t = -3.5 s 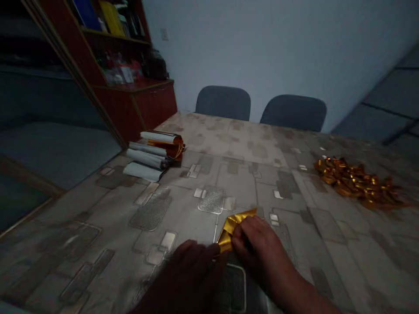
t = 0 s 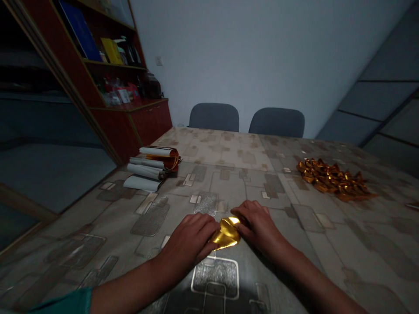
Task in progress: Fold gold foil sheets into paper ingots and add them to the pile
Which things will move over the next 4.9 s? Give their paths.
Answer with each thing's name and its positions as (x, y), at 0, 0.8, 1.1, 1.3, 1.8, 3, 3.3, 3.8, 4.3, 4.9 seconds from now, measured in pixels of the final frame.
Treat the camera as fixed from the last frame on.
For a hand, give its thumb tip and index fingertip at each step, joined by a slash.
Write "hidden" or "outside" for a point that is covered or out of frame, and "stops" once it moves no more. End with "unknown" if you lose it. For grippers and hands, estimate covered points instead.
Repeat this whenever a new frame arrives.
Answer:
folded gold foil sheet: (227, 233) (226, 236) (225, 228) (217, 204) (236, 209) (236, 229) (233, 227) (234, 225) (232, 238) (236, 240)
left hand: (215, 239)/(219, 233) (226, 225)/(224, 237) (222, 215)/(222, 226) (212, 197)/(212, 202) (225, 206)/(231, 200) (231, 234)/(226, 238) (224, 228)/(219, 231) (220, 228)/(221, 233) (220, 231)/(223, 242) (219, 251)/(230, 251)
right hand: (239, 223)/(230, 217) (234, 221)/(235, 231) (249, 208)/(251, 217) (239, 216)/(238, 218) (233, 219)/(229, 214) (247, 224)/(247, 228) (252, 226)/(247, 229) (252, 225)/(250, 229) (243, 243)/(243, 250) (249, 244)/(243, 251)

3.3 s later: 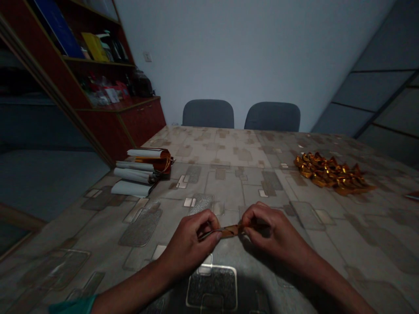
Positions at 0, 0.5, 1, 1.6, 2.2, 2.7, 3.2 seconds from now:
folded gold foil sheet: (230, 231) (231, 229) (230, 242) (234, 245) (236, 248) (234, 244) (232, 243)
left hand: (221, 233)/(215, 236) (216, 233)/(217, 239) (217, 236)/(221, 247) (216, 257)/(228, 257) (216, 258)/(230, 259) (218, 254)/(229, 254) (216, 251)/(229, 249)
right hand: (250, 229)/(246, 233) (251, 228)/(248, 233) (241, 247)/(242, 255) (248, 248)/(242, 256) (248, 258)/(250, 260) (248, 249)/(248, 258) (247, 238)/(248, 246)

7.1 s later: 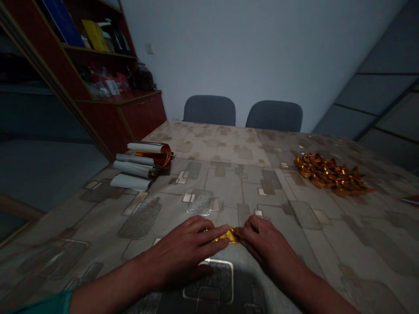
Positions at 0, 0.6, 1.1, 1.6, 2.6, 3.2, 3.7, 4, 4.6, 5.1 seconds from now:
folded gold foil sheet: (230, 235) (227, 234) (227, 234) (230, 231) (227, 217) (234, 225) (231, 239) (230, 228) (229, 227) (231, 249)
left hand: (209, 266)/(232, 243) (224, 236)/(225, 228) (227, 236)/(231, 230) (230, 232)/(227, 243) (225, 217)/(220, 227) (229, 237)/(222, 232) (228, 248)/(222, 242) (227, 234)/(218, 226) (225, 226)/(214, 222) (230, 240)/(226, 243)
right hand: (241, 239)/(237, 240) (242, 234)/(235, 228) (236, 231)/(236, 233) (232, 231)/(237, 241) (234, 216)/(232, 231) (224, 237)/(229, 233) (239, 241)/(231, 226) (236, 226)/(239, 232) (233, 225)/(238, 230) (238, 246)/(239, 247)

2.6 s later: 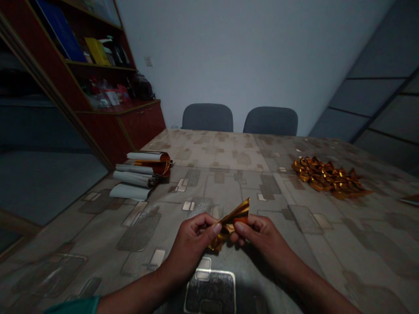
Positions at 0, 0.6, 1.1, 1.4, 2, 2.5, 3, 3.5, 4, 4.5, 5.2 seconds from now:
folded gold foil sheet: (227, 225) (234, 232) (232, 247) (230, 236) (229, 235) (232, 258) (231, 264) (232, 242) (221, 227) stops
left hand: (225, 225)/(220, 236) (230, 246)/(223, 241) (229, 257)/(223, 250) (227, 242)/(219, 234) (225, 235)/(215, 231) (231, 248)/(227, 252) (234, 264)/(228, 264) (233, 240)/(224, 244) (221, 223)/(213, 229) stops
right hand: (233, 223)/(232, 239) (224, 245)/(229, 242) (239, 250)/(232, 233) (236, 234)/(240, 240) (233, 233)/(238, 237) (239, 254)/(240, 256) (235, 263)/(234, 261) (234, 225)/(239, 234) (233, 246)/(221, 237) (231, 251)/(220, 242) (230, 257)/(219, 245)

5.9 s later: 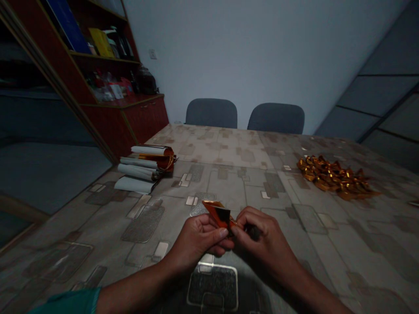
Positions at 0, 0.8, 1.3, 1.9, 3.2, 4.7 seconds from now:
left hand: (233, 230)/(228, 229) (237, 230)/(234, 238) (230, 223)/(230, 233) (231, 224)/(229, 235) (226, 220)/(227, 228) (224, 223)/(221, 221)
right hand: (235, 226)/(241, 239) (233, 230)/(238, 241) (231, 230)/(231, 240) (230, 234)/(233, 237) (231, 230)/(230, 232) (233, 229)/(236, 227)

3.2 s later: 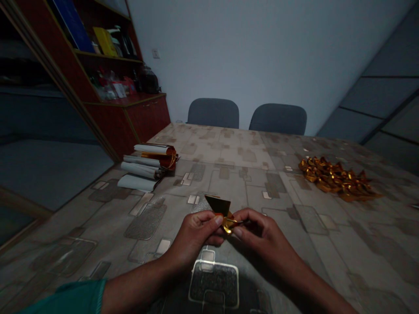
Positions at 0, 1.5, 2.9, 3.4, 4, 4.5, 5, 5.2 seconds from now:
folded gold foil sheet: (225, 217) (230, 218) (227, 219) (225, 223) (223, 228) (223, 229) (230, 226) (229, 225)
left hand: (227, 219)/(228, 227) (225, 221)/(222, 220) (231, 229)/(234, 216) (228, 225)/(224, 226) (231, 235)/(226, 238) (237, 239)/(232, 241) (236, 236)/(237, 239) (235, 231)/(241, 237)
right hand: (232, 229)/(231, 231) (235, 228)/(237, 226) (227, 241)/(228, 222) (246, 231)/(232, 225) (232, 250)/(222, 249) (229, 237)/(232, 244) (233, 230)/(238, 236) (231, 231)/(236, 238)

